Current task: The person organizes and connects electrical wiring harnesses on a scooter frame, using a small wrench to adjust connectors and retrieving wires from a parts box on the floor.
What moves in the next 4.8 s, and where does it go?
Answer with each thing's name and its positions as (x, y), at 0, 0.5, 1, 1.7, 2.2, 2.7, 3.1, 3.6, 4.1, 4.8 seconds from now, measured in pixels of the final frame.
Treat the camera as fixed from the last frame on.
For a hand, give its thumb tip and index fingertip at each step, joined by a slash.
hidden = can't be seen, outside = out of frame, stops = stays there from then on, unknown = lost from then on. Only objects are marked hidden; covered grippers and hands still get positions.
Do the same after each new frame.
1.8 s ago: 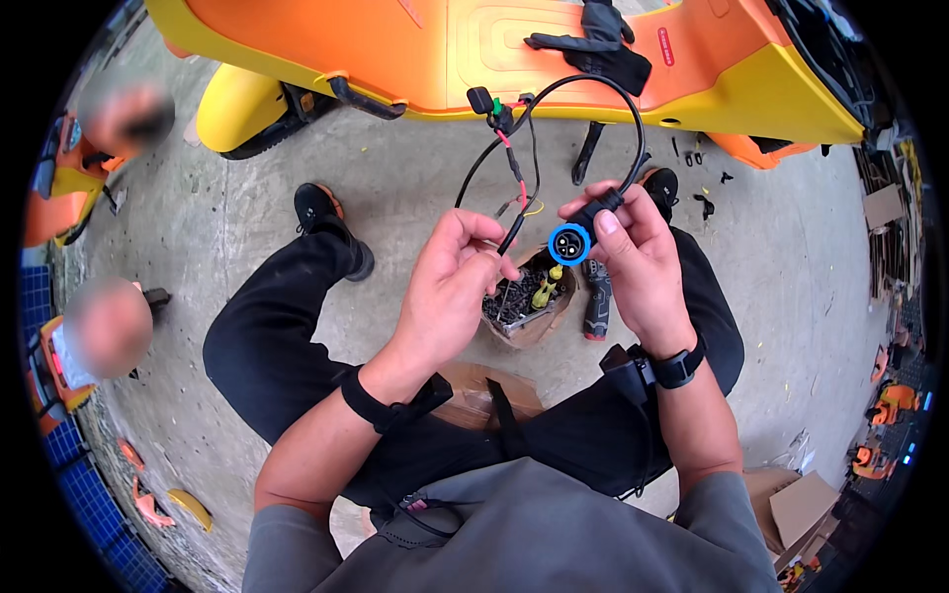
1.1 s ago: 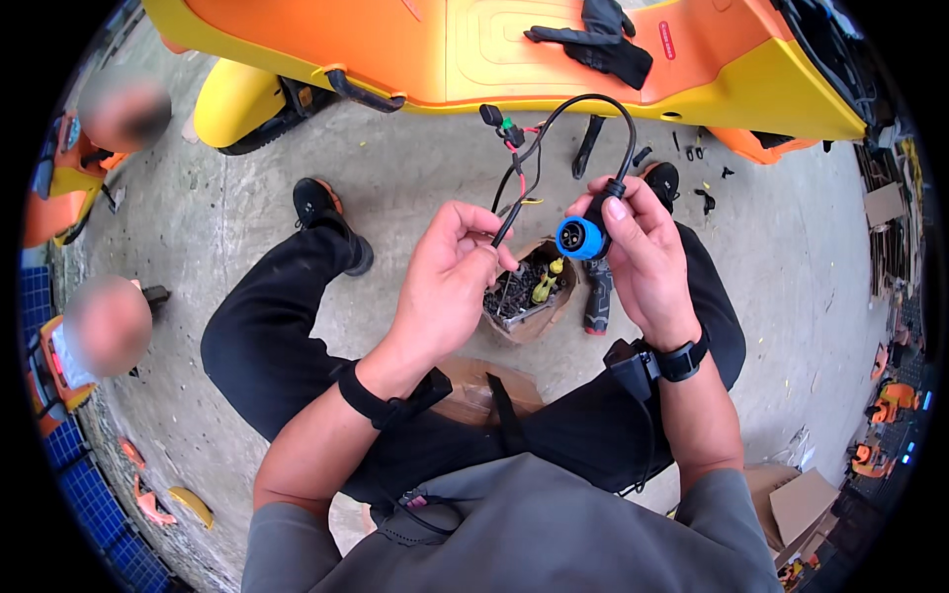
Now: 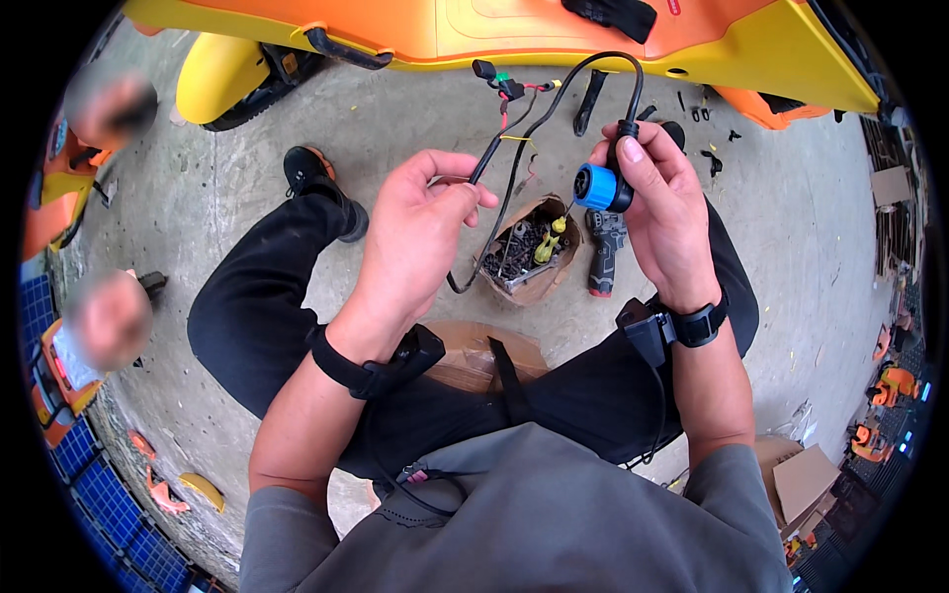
black wiring harness with blue connector and fuse holder: (513, 175) (504, 151) (517, 159) (518, 162) (510, 161) (492, 157) (490, 150) (494, 139) (491, 137) (486, 143)
small green blade fuse: (503, 77) (518, 53) (499, 39) (472, 34) (492, 35) outside outside outside outside outside
left hand: (473, 190)/(479, 166) (453, 173)/(464, 161) (447, 164)/(454, 149) (435, 133)/(443, 145) (440, 138)/(451, 144) (388, 118)/(404, 121) (342, 109)/(359, 100) (335, 103)/(370, 118) (358, 115)/(371, 104) (343, 115)/(377, 107)

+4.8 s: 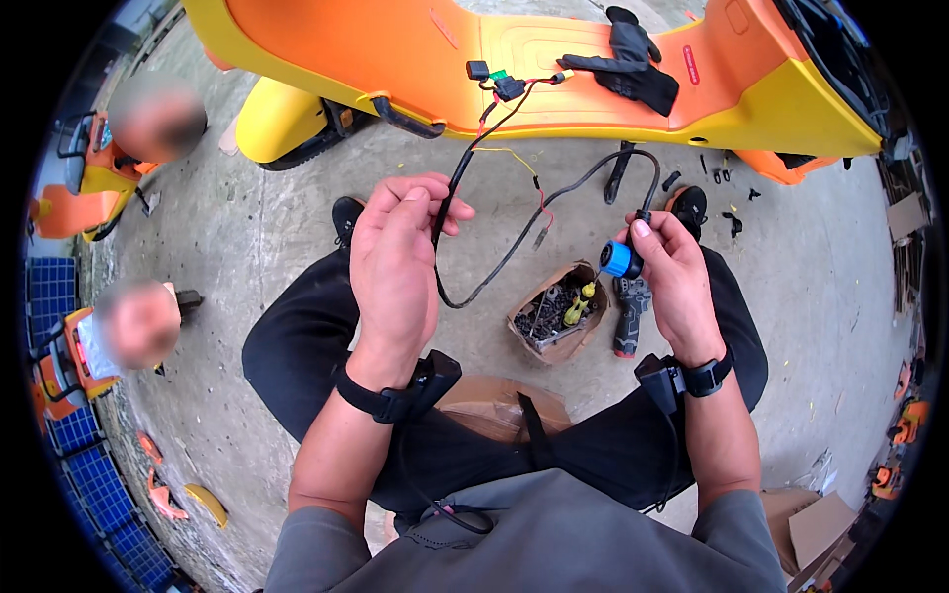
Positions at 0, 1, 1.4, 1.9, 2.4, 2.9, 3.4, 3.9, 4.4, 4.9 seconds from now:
black wiring harness with blue connector and fuse holder: (531, 222) (566, 197) (564, 193) (560, 191) (558, 193) (559, 193) (558, 193) (561, 194) (563, 186) (519, 222)
small green blade fuse: (498, 74) (498, 93) (500, 93) (505, 95) (504, 96) (503, 98) (504, 99) (507, 101) (507, 103) (509, 94)
left hand: (416, 191)/(444, 186) (484, 200)/(483, 196) (487, 195)/(486, 192) (492, 204)/(488, 195) (492, 205)/(488, 197) (492, 207)/(488, 198) (493, 207)/(489, 198) (492, 208)/(489, 198) (493, 207)/(493, 198) (465, 206)/(470, 195)

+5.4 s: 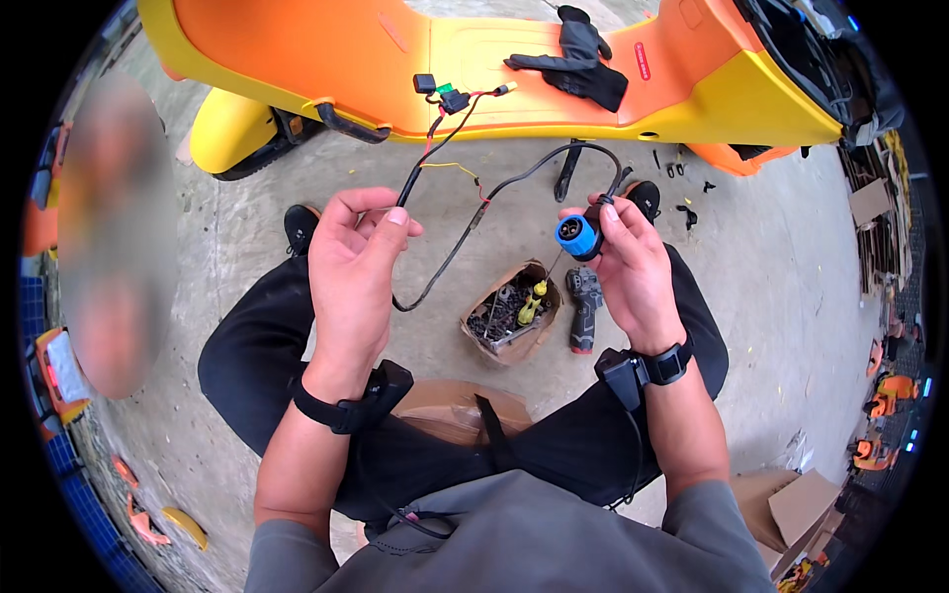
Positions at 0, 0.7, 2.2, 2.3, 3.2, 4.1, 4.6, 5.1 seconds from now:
black wiring harness with blue connector and fuse holder: (474, 221) (500, 223) (511, 195) (508, 204) (422, 183) (594, 267) (587, 272) (585, 268)
small green blade fuse: (445, 87) (462, 106) (230, 197) (230, 191) (295, 106) (571, 123) (546, 185) (558, 172)
left hand: (401, 215)/(396, 194) (395, 216)/(396, 198) (374, 190)/(400, 179) (374, 190)/(400, 180) (436, 212)/(453, 217) (574, 331)/(576, 321) (513, 173)/(538, 176) (569, 233)/(577, 187)
right hand: (611, 205)/(595, 202) (578, 222)/(570, 207) (769, 238)/(752, 180) (765, 235)/(750, 179) (566, 300)/(576, 288) (630, 178)/(590, 150) (587, 242)/(564, 193) (592, 230)/(581, 182)

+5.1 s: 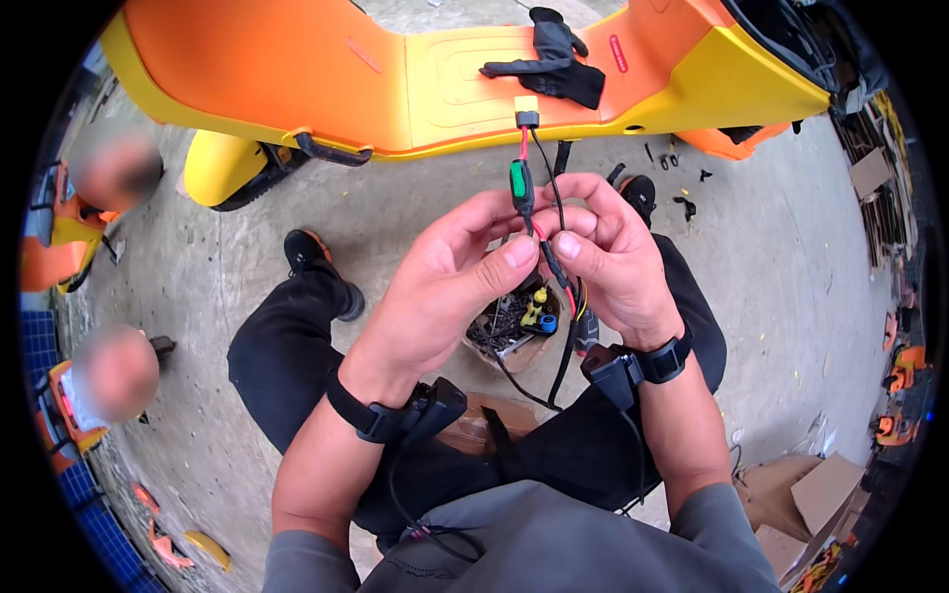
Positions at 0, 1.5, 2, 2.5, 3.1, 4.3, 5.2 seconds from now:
black wiring harness with blue connector and fuse holder: (558, 273) hidden hidden (465, 197) (481, 238) (482, 248) (478, 255)
small green blade fuse: (517, 179) hidden hidden hidden (516, 240) (513, 246) (527, 261)
right hand: (562, 233)/(549, 186) (573, 208)/(570, 203) (576, 204)/(573, 197) (585, 204)/(584, 197) (533, 254)/(533, 245) (509, 264)/(519, 261) (498, 282)/(523, 288)

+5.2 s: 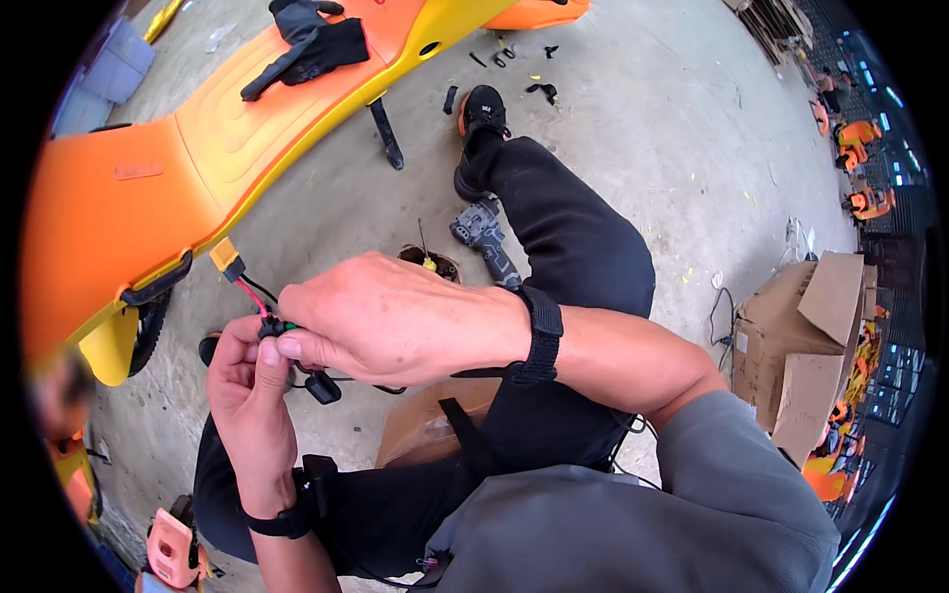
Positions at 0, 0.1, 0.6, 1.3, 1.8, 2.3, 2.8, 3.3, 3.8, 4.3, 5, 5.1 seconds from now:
black wiring harness with blue connector and fuse holder: (271, 329) (264, 328) (243, 304) (225, 313) (221, 317) (235, 315) (263, 315) (272, 314) (274, 307) (265, 304) (260, 304) (257, 301)
small green blade fuse: (289, 326) (293, 318) (313, 276) (346, 219) (411, 167) (406, 122) stops
left hand: (268, 337)/(276, 321) (262, 337)/(273, 320) (208, 309)/(224, 297) (205, 319)/(232, 291) (203, 323)/(231, 294) (214, 320)/(247, 290) (242, 317)/(269, 286) (261, 321)/(273, 290) (267, 318)/(278, 297) (268, 318)/(263, 292) (254, 313)/(259, 291) (255, 309)/(256, 284)
right hand: (298, 347)/(334, 329) (290, 344)/(320, 330) (282, 292)/(316, 287) (317, 216)/(291, 247) (403, 188)/(413, 154) (317, 290)/(325, 276) (305, 330)/(299, 315) (304, 327)/(308, 318) (314, 319)/(322, 308) (297, 313)/(306, 310) (297, 319)/(312, 310) (283, 307)/(298, 306)

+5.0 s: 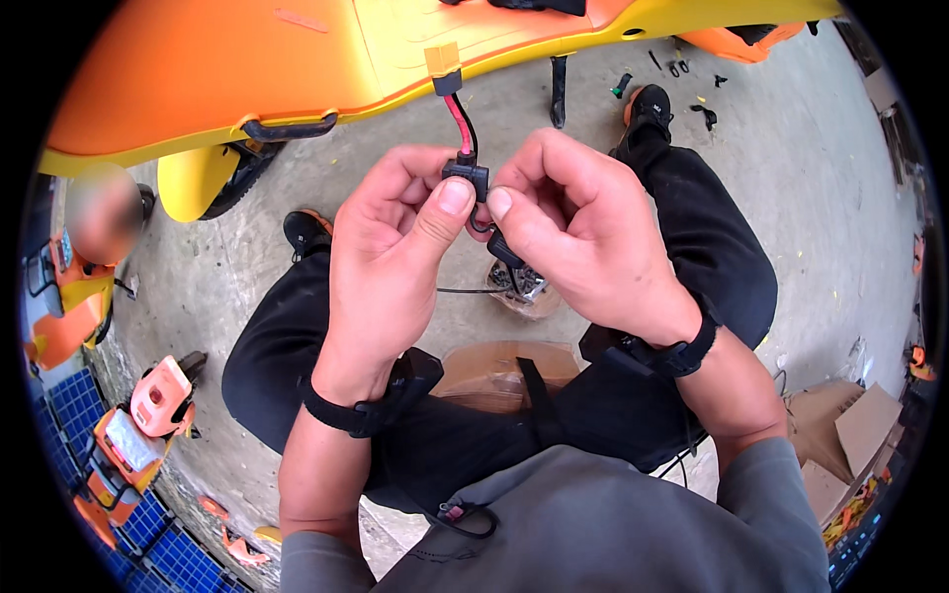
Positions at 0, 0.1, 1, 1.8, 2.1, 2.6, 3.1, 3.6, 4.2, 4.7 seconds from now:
black wiring harness with blue connector and fuse holder: (467, 178) (465, 173) (485, 201) (477, 190) (473, 189) (476, 198) (478, 190) (448, 174) (431, 166) (431, 165)
left hand: (463, 183)/(469, 164) (463, 179)/(466, 158) (445, 192)/(513, 190) (448, 186)/(482, 170) (441, 181)/(474, 167) (443, 183)/(500, 184) (440, 183)/(485, 167) (418, 172)/(445, 162) (399, 166)/(444, 149) (391, 166)/(434, 146)
right hand: (502, 211)/(522, 209) (495, 192)/(514, 198) (515, 231)/(532, 232) (524, 222)/(526, 211) (518, 222)/(513, 211) (533, 216)/(528, 205) (530, 216)/(527, 185) (515, 222)/(527, 195) (519, 225)/(525, 174) (526, 199)/(534, 168)

